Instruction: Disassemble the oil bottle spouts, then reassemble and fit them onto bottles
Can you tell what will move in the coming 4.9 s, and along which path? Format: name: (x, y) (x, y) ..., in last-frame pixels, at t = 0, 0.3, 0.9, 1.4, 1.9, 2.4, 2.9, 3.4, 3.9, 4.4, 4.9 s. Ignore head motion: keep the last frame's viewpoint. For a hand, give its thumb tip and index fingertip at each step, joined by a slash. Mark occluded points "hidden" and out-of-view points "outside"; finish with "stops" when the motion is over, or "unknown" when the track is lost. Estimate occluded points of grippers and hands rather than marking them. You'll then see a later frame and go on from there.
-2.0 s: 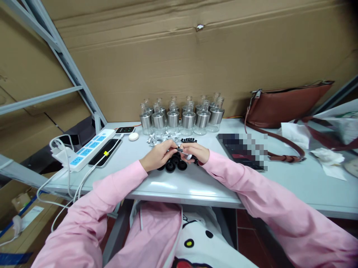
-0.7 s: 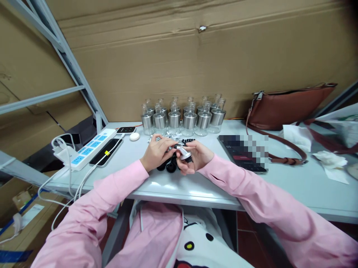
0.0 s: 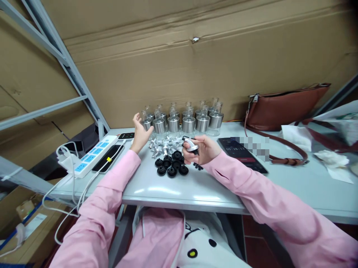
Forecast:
assembled silver and black pour spout: (191, 146) (194, 143) (204, 131) (205, 135) (201, 128) (195, 130) (194, 131) (193, 135) (193, 136) (151, 111) (139, 105)
glass oil bottle with steel sleeve: (147, 125) (147, 126) (178, 153) (188, 172) (191, 169) (189, 173) (190, 174) (189, 176) (190, 176) (165, 148) (144, 127)
left hand: (152, 127)/(141, 114) (151, 129)/(143, 118) (177, 148)/(172, 135) (192, 175)/(186, 154) (200, 181)/(192, 157) (196, 175)/(190, 156) (196, 177)/(192, 155) (196, 177)/(188, 146) (197, 176)/(191, 148) (159, 143)/(158, 129) (147, 122)/(139, 116)
right hand: (191, 139)/(190, 147) (193, 136)/(191, 143) (206, 118)/(197, 131) (204, 127)/(207, 124) (203, 129)/(203, 124) (198, 136)/(200, 118) (188, 156)/(188, 135) (191, 149)/(187, 138) (191, 149)/(188, 141) (211, 133)/(211, 118) (205, 133)/(204, 121)

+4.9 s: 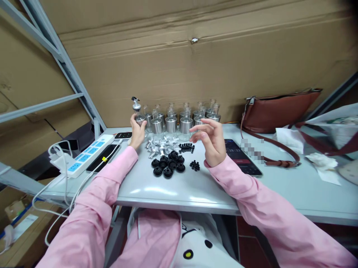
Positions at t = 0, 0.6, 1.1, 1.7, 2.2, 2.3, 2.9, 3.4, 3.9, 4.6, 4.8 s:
silver spout body: hidden hidden hidden hidden (161, 147) (164, 145) (175, 146) (180, 150) (179, 150) stops
left hand: (145, 121)/(137, 115) (149, 124)/(143, 117) (155, 144)/(157, 145) (155, 150)/(157, 152) (158, 145)/(161, 138) (161, 145)/(164, 139) (174, 154)/(172, 145) (178, 160)/(176, 149) (177, 160)/(175, 153) stops
right hand: (202, 134)/(201, 122) (198, 136)/(197, 124) (190, 140)/(188, 130) (198, 135)/(195, 125) (195, 136)/(192, 127) (189, 139)/(187, 134) (180, 147)/(180, 146) (183, 143)/(182, 146) (184, 145)/(184, 146) (194, 157)/(193, 158) (193, 155)/(192, 154)

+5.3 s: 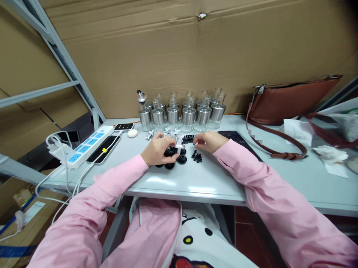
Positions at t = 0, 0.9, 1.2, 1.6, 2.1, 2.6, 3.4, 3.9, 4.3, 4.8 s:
right hand: (195, 147)/(194, 146) (194, 146)/(193, 149) (185, 138)/(187, 139) (187, 136)/(187, 131) (185, 138)/(182, 134) (185, 138)/(182, 134) (186, 140)/(184, 136) (188, 133)/(182, 131) (184, 136)/(182, 141) (184, 137)/(180, 140)

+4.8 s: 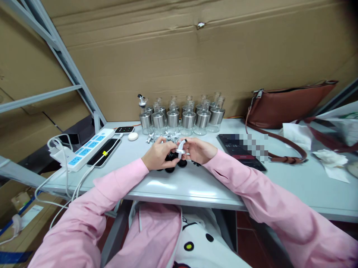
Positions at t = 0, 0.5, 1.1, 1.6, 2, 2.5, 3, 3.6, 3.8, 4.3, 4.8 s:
silver spout body: (181, 148) (181, 147) (190, 139) (188, 144) (189, 144) (187, 148) (191, 141) (189, 142) (189, 143) (189, 142) (192, 133)
small black spout tip cap: (185, 140) (185, 140) (193, 133) hidden hidden hidden hidden hidden hidden hidden hidden
round black spout stopper: hidden hidden hidden hidden (175, 149) (175, 141) (176, 141) (176, 140) (177, 140) (177, 143) (178, 144)
left hand: (178, 157)/(178, 150) (178, 157)/(177, 149) (170, 151)/(177, 144) (169, 151)/(181, 152) (174, 150)/(177, 150) (170, 142)/(171, 142) (171, 144)/(173, 144) (172, 144)/(173, 141) (173, 145)/(174, 142) (174, 147)/(174, 145) (174, 148)/(174, 145)
right hand: (184, 141)/(180, 144) (183, 142)/(180, 142) (187, 137)/(189, 136) (188, 139)/(190, 140) (187, 140)/(187, 141) (183, 143)/(185, 143) (188, 136)/(190, 137) (187, 139)/(189, 138) (187, 140)/(188, 139) (188, 140)/(188, 138) (193, 130)/(194, 131)

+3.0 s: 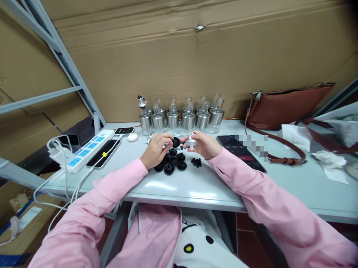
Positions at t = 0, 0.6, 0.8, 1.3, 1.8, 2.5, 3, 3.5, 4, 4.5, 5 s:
silver spout body: (191, 142) (189, 143) (188, 144) (188, 144) (191, 134) (187, 138) (184, 140) (181, 146) (181, 148) (177, 145) (178, 146)
round black spout stopper: (176, 142) (176, 141) (176, 141) (176, 144) (177, 145) (178, 145) (177, 149) (177, 153) stops
left hand: (170, 145)/(172, 145) (171, 145)/(172, 142) (172, 147)/(173, 143) (174, 148)/(174, 146) (174, 149)/(174, 146) (174, 149)/(175, 146) (175, 154)/(178, 137) (174, 157)/(183, 145) (174, 158)/(181, 147) (174, 156)/(177, 145) (174, 157)/(177, 148)
right hand: (188, 137)/(189, 138) (187, 140)/(188, 139) (186, 141)/(187, 140) (187, 141)/(188, 140) (192, 132)/(193, 132) (186, 137)/(188, 136) (185, 140)/(186, 139) (182, 144)/(185, 142) (180, 146)/(185, 145) (182, 152)/(180, 149) (183, 152)/(183, 152)

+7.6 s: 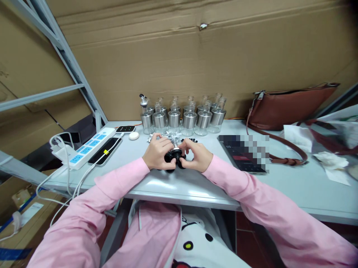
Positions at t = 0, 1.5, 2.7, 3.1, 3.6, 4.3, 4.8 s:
round black spout stopper: (183, 164) (183, 164) (183, 164) (183, 164) (196, 170) (179, 165) (180, 169)
left hand: (174, 159)/(170, 154) (175, 160)/(171, 158) (181, 158)/(179, 145) (181, 158)/(182, 147) (179, 155)/(179, 147) stops
right hand: (182, 159)/(180, 152) (183, 163)/(185, 156) (182, 154)/(189, 150) (182, 155)/(186, 151) (192, 173)/(194, 164) (181, 151)/(182, 150) (200, 143)/(196, 143)

